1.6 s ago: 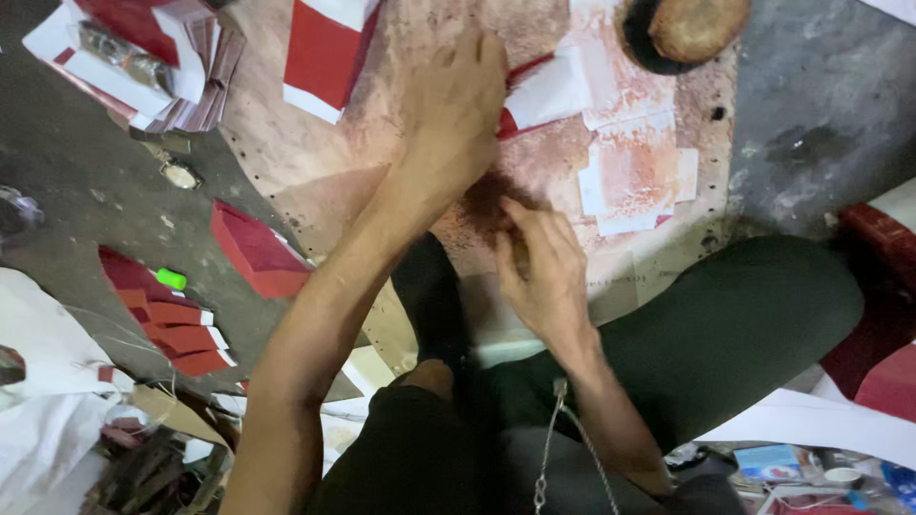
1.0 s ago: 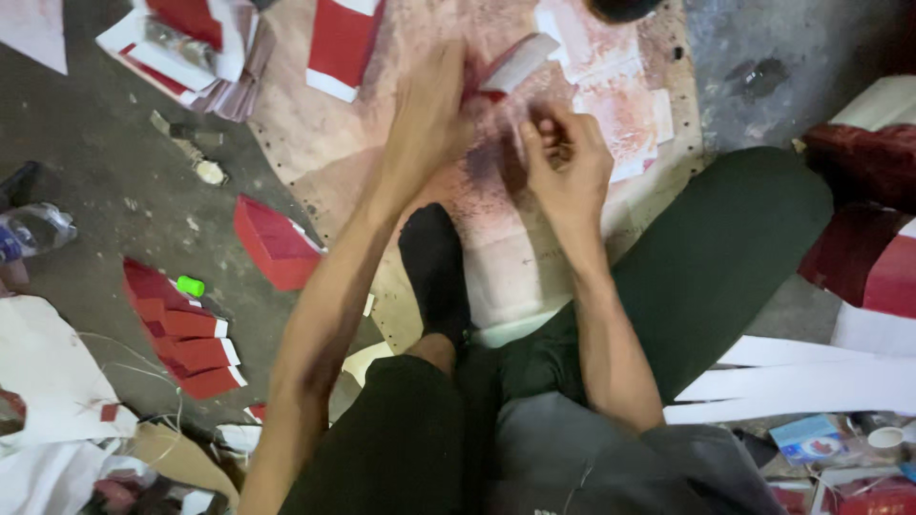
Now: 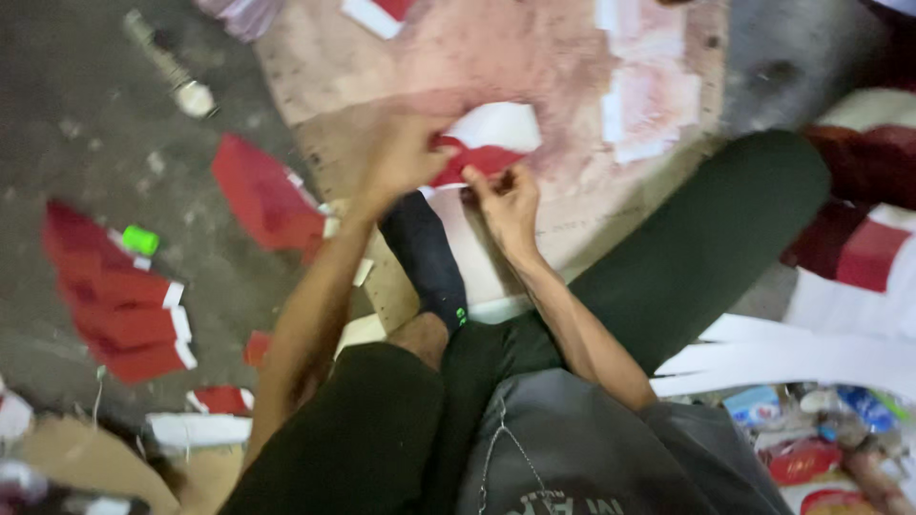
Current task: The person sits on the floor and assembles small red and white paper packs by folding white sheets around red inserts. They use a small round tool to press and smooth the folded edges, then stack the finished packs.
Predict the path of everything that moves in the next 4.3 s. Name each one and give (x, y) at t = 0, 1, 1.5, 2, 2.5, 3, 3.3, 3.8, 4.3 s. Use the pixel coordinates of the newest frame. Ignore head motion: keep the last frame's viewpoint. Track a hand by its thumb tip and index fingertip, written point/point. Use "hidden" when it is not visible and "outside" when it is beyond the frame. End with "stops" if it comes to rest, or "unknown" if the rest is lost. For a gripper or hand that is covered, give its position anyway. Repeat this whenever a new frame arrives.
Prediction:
bunch of red and white paper packs: (481, 146) (468, 167) (466, 165) (467, 151) (468, 159) (467, 155) (472, 149) (464, 165) (461, 138)
small dark round pressing tool: (502, 182) (516, 123) (523, 131) (527, 125) (526, 134) (526, 125) (526, 131) (526, 139) (520, 112)
left hand: (458, 162)/(466, 138) (452, 195)/(460, 151) (461, 204)/(459, 155) (463, 204)/(458, 154) (467, 202)/(457, 152) (473, 199)/(458, 148) (465, 198)/(458, 149) (466, 186)/(452, 133) (470, 196)/(455, 144)
right hand: (471, 173)/(489, 176) (521, 121)/(529, 104) (502, 137)/(510, 122) (498, 140)/(509, 125) (494, 135)/(504, 118) (492, 128)/(502, 113) (497, 135)/(499, 130) (495, 118)/(500, 104) (489, 124)/(501, 106)

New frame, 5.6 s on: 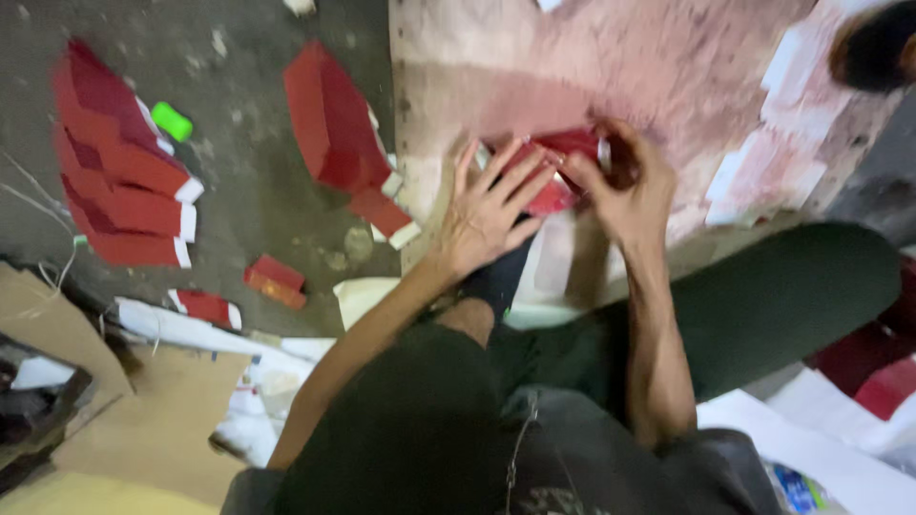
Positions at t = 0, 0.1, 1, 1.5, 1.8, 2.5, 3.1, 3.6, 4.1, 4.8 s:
small dark round pressing tool: (618, 160) (630, 175) (620, 181) (619, 169) (626, 183) (619, 185) (618, 155) (606, 174) (608, 159) (598, 160)
left hand: (542, 230)/(549, 173) (543, 231)/(549, 171) (540, 222)/(549, 169) (541, 223)/(545, 171) (543, 227)/(544, 169) (546, 229)/(545, 170) (545, 222)/(540, 164) (532, 217)/(537, 168) (532, 219)/(534, 166) (539, 221)/(529, 161)
right hand: (585, 165)/(609, 143) (591, 160)/(609, 146) (580, 174)/(599, 163) (585, 169)/(604, 150) (591, 161)/(607, 148) (587, 162)/(605, 145) (579, 161)/(599, 144) (564, 176)/(595, 154) (565, 169)/(591, 148) (564, 162)/(589, 143)

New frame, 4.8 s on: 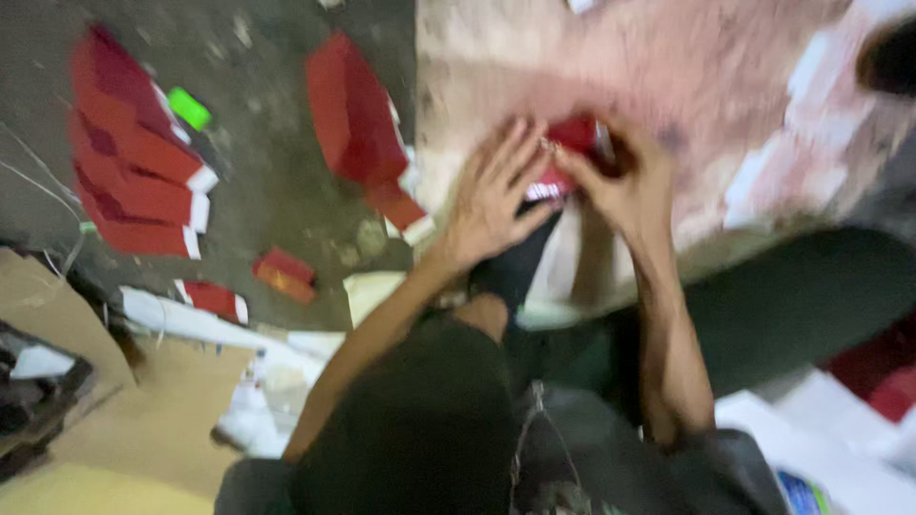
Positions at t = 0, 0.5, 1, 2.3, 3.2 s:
bunch of red and white paper packs: (555, 154) (558, 162) (555, 146) (554, 176) (556, 161)
small dark round pressing tool: (615, 153) (623, 160) (619, 145) (607, 183) (620, 157)

